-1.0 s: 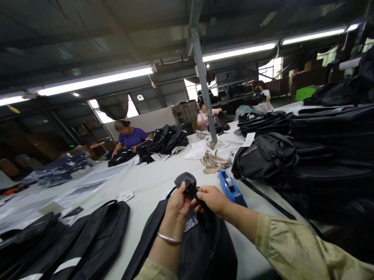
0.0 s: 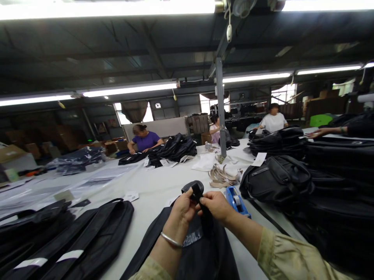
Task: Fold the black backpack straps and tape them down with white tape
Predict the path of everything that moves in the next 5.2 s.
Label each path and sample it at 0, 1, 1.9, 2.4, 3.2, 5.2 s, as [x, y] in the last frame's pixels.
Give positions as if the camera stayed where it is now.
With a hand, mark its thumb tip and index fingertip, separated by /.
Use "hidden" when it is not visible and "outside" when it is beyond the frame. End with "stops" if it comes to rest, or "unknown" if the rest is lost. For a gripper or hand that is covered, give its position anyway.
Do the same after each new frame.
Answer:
black backpack: [193, 249] [193, 250] [194, 253] [191, 258] [186, 261] [188, 224]
left hand: [194, 189]/[194, 192] [181, 175]/[183, 172] [186, 178]/[188, 175] [179, 171]/[181, 166] [174, 188]/[178, 188] unknown
right hand: [200, 202]/[200, 204] [201, 224]/[200, 230] [189, 187]/[188, 195] [198, 226]/[199, 229] [190, 223]/[190, 225] [228, 181]/[227, 180]

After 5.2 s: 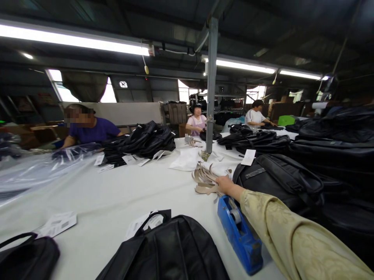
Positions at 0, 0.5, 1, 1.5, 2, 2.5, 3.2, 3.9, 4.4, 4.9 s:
black backpack: [167, 261] [167, 261] outside outside outside outside outside outside outside outside
white and tan paper strip: [207, 180] [211, 171] [199, 232] outside outside outside outside outside outside outside
white and tan paper strip: hidden hidden hidden hidden hidden hidden hidden hidden [187, 249] [196, 223]
right hand: [219, 186]/[217, 185] [221, 171]/[218, 171] [232, 243]/[229, 237] [212, 250]/[209, 246] [192, 268]/[196, 274] [186, 274]/[192, 268] [217, 269]/[215, 274] outside outside unknown

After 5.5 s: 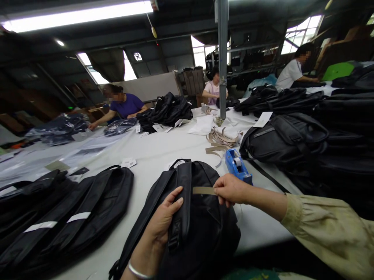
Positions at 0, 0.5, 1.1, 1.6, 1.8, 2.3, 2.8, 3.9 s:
black backpack: [184, 214] [180, 216] [175, 221] [176, 220] [174, 222] stops
white and tan paper strip: [205, 191] [216, 221] [212, 216] [211, 206] [205, 204] [194, 208] [181, 214] [184, 216]
left hand: [185, 201]/[181, 189] [193, 203]/[182, 186] [189, 207]/[194, 208] [191, 210]/[194, 209] [190, 210]/[193, 211] [191, 212]/[195, 214] [187, 211]/[191, 221] [185, 212]/[190, 218]
right hand: [216, 193]/[215, 200] [190, 198]/[196, 205] [192, 200]/[198, 203] [212, 204]/[208, 204] [207, 200]/[205, 203] [188, 205]/[188, 200] [182, 213]/[178, 211] [177, 217]/[169, 220]

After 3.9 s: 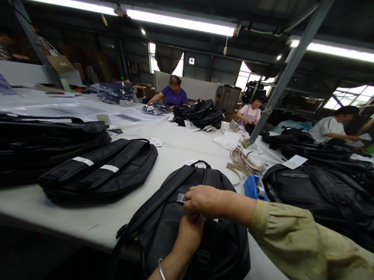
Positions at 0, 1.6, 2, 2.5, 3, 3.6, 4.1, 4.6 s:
black backpack: [190, 218] [200, 207] [199, 207] [199, 207] [194, 217] [194, 217] [195, 214] [199, 217]
white and tan paper strip: [203, 216] [218, 213] [219, 212] [220, 211] [216, 214] [210, 212] [218, 211] [226, 205]
piece of clear tape: hidden hidden [269, 201] [272, 218] [212, 214] [207, 212] [214, 211] hidden
left hand: [205, 213]/[206, 220] [206, 212]/[206, 213] unknown
right hand: [197, 213]/[189, 212] [281, 192]/[277, 195] [272, 207]/[273, 209] [273, 224]/[275, 227] [216, 214]/[217, 220] [210, 214]/[217, 219] [220, 207]/[225, 216] [220, 202]/[228, 210]

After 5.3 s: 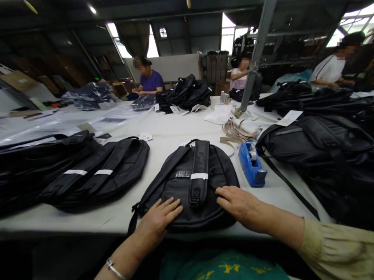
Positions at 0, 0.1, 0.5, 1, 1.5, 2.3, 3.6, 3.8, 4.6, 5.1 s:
black backpack: [188, 185] [190, 183] [194, 176] [193, 176] [189, 176] [195, 178] [188, 182] stops
left hand: [161, 226]/[184, 209] [163, 219]/[184, 205] [179, 215]/[194, 200] [178, 198]/[181, 188] [148, 191]/[149, 187] [164, 168]/[164, 172] [157, 170]/[160, 165] [160, 171]/[162, 167] [156, 173]/[159, 171] [144, 159]/[152, 164]

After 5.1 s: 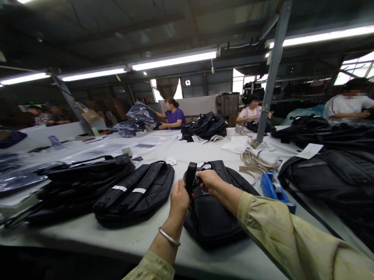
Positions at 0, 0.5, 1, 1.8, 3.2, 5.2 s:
black backpack: [217, 206] [216, 207] [216, 206] [217, 203] [219, 200] [220, 197]
left hand: [184, 179]/[188, 184] [190, 187]/[193, 192] [187, 175]/[191, 177] [186, 188]/[185, 192] [183, 189]/[180, 193] unknown

